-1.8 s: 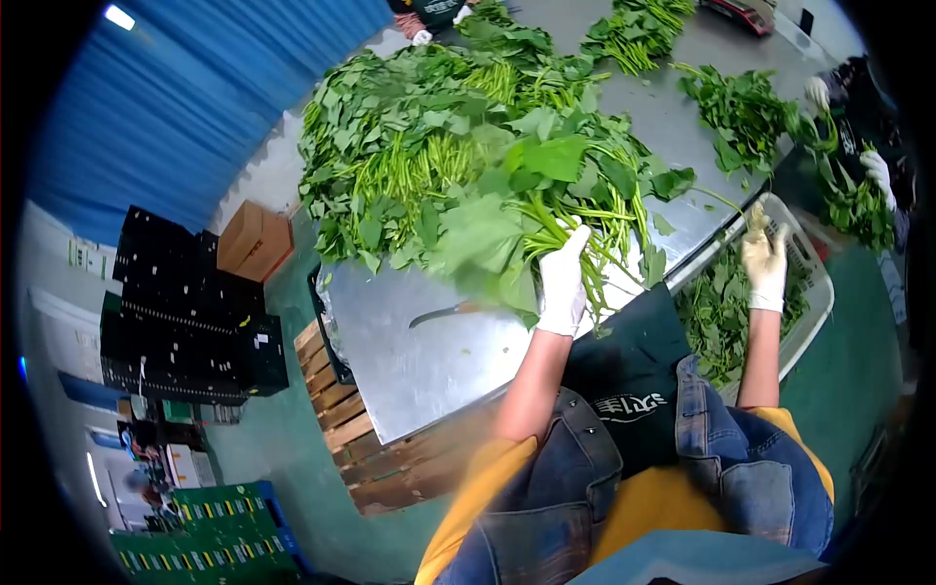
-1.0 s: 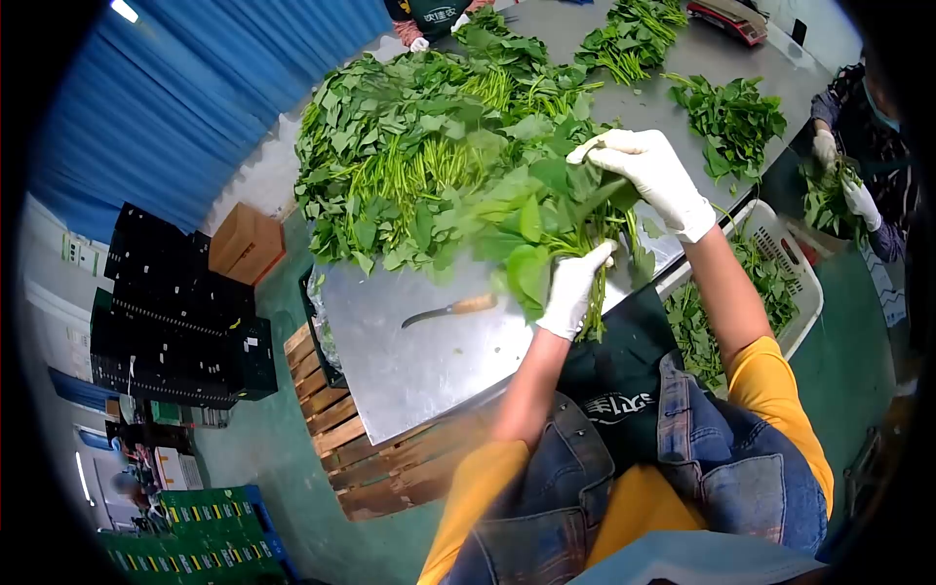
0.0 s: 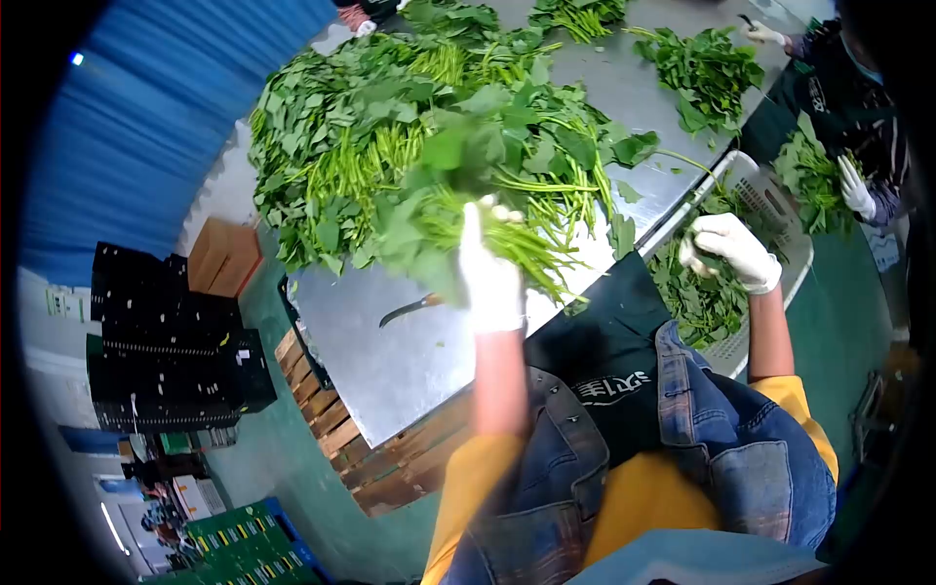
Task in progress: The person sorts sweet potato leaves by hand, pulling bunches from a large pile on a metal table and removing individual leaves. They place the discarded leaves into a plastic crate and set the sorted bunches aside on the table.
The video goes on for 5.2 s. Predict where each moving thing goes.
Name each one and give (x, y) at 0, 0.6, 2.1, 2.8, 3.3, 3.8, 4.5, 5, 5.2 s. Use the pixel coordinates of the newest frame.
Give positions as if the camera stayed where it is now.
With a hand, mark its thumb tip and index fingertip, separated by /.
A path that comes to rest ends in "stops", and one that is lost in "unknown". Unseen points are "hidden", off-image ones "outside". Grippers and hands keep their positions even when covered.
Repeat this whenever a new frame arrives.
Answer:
bunch of sweet potato leaves: (461, 216) (413, 275) (411, 191) (445, 249) (454, 201) (574, 162) (488, 192) (417, 237) (455, 238)
leafy sweet potato stem: hidden hidden (575, 152) (586, 89) (485, 130) (601, 133) hidden hidden hidden
left hand: (469, 209)/(487, 204) (424, 256)/(423, 238) (416, 169)/(413, 153) (461, 232)/(470, 224) (508, 184)/(496, 174) (627, 194)/(626, 185) (516, 204)/(510, 167) (451, 226)/(434, 194) (465, 230)/(466, 204)
right hand: (697, 242)/(690, 248) (567, 186)/(571, 179) (602, 200)/(606, 199) (620, 138)/(612, 127) (585, 185)/(572, 174) (657, 219)/(651, 198) (803, 241)/(759, 218) (608, 191)/(615, 176) (607, 178)/(606, 171)

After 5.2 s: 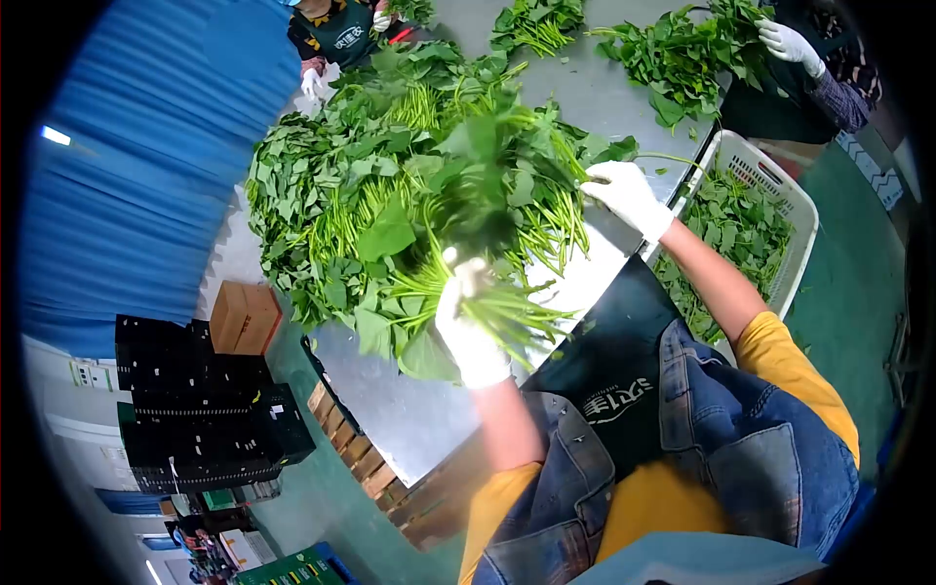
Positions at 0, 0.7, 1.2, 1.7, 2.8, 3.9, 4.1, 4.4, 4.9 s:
bunch of sweet potato leaves: (442, 290) (472, 241) (482, 237) (462, 256) (456, 267) (483, 251) (422, 279) (434, 287) (428, 295)
leafy sweet potato stem: (548, 146) (506, 178) (518, 197) hidden hidden hidden hidden hidden hidden
leafy sweet potato stem: hidden hidden hidden hidden (502, 122) (512, 207) hidden hidden hidden
left hand: (449, 281)/(448, 256) (531, 228)/(518, 214) (546, 238)/(539, 227) (504, 254)/(498, 230) (499, 241)/(499, 232) (554, 246)/(545, 235) (461, 270)/(454, 249) (467, 284)/(464, 256) (450, 266)/(455, 252)
right hand: (585, 197)/(584, 189) (582, 247)/(586, 239) (567, 251)/(561, 247) (664, 191)/(654, 183) (556, 184)/(555, 170) (675, 164)/(660, 156) (754, 153)/(736, 143) (652, 202)/(661, 187) (579, 182)/(582, 185)

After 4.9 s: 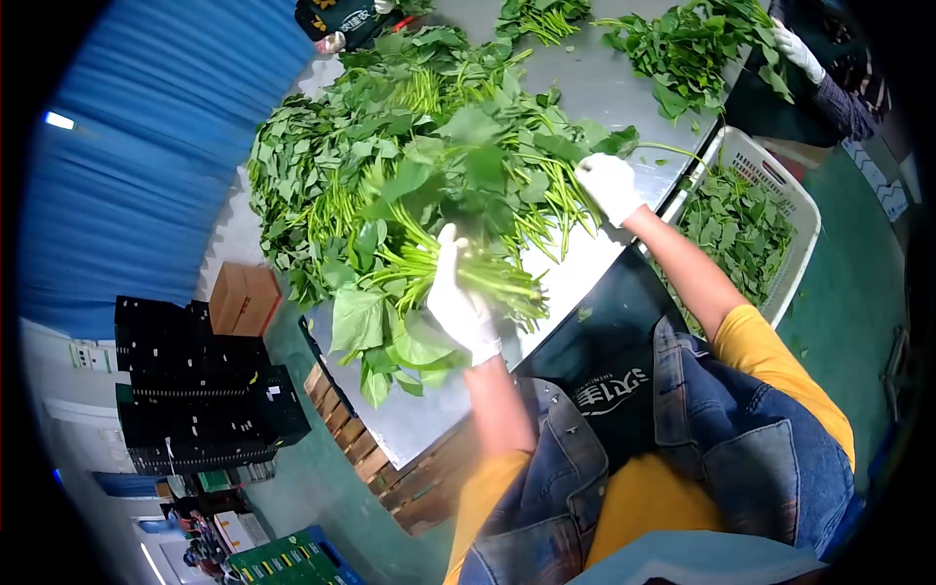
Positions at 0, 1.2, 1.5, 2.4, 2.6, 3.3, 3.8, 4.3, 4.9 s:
bunch of sweet potato leaves: (421, 275) (454, 237) (432, 254) (428, 269) (425, 272) (433, 227) (475, 232) (408, 260) (414, 291)
leafy sweet potato stem: hidden hidden hidden (552, 141) (541, 144) (457, 182) hidden hidden hidden
left hand: (444, 246)/(449, 233) (502, 224)/(505, 216) (476, 229)/(476, 227) (462, 250)/(469, 240) (466, 256)/(473, 246) (479, 222)/(480, 214) (531, 213)/(524, 200) (437, 240)/(438, 235) (437, 271)/(436, 252)
right hand: (578, 169)/(581, 172) (565, 208)/(556, 213) (744, 141)/(702, 115) (596, 164)/(593, 170) (581, 164)/(573, 174) (534, 219)/(522, 204) (543, 212)/(531, 187) (718, 203)/(732, 167) (571, 167)/(574, 173)

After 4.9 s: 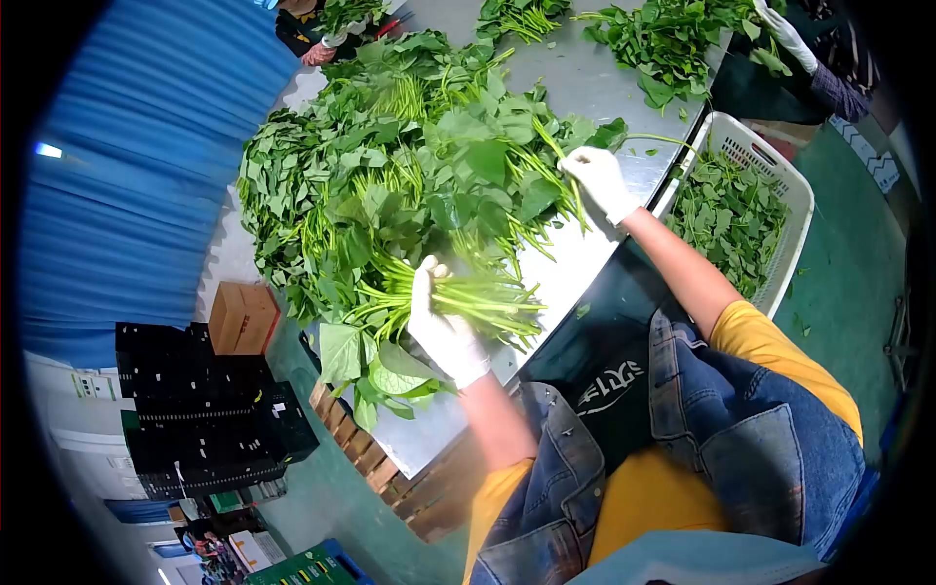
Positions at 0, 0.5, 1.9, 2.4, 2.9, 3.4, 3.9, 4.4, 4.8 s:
bunch of sweet potato leaves: (412, 300) (448, 261) (456, 247) (407, 292) (415, 286) (415, 281) (423, 264) (444, 251) (429, 243)
leafy sweet potato stem: (538, 132) (463, 167) hidden hidden hidden hidden hidden hidden hidden
leafy sweet potato stem: hidden hidden hidden (518, 163) (506, 121) (436, 118) (418, 208) hidden hidden
left hand: (434, 278)/(431, 259) (490, 247)/(488, 217) (497, 259)/(490, 227) (433, 286)/(419, 265) (426, 262)/(432, 253) (436, 258)/(440, 248) (459, 245)/(453, 232) (473, 234)/(469, 221) (453, 232)/(454, 212)
right hand: (561, 164)/(565, 169) (521, 210)/(517, 194) (567, 220)/(554, 227) (578, 198)/(580, 189) (562, 160)/(562, 152) (537, 196)/(529, 184) (546, 249)/(535, 238) (551, 217)/(534, 213) (662, 136)/(616, 126)

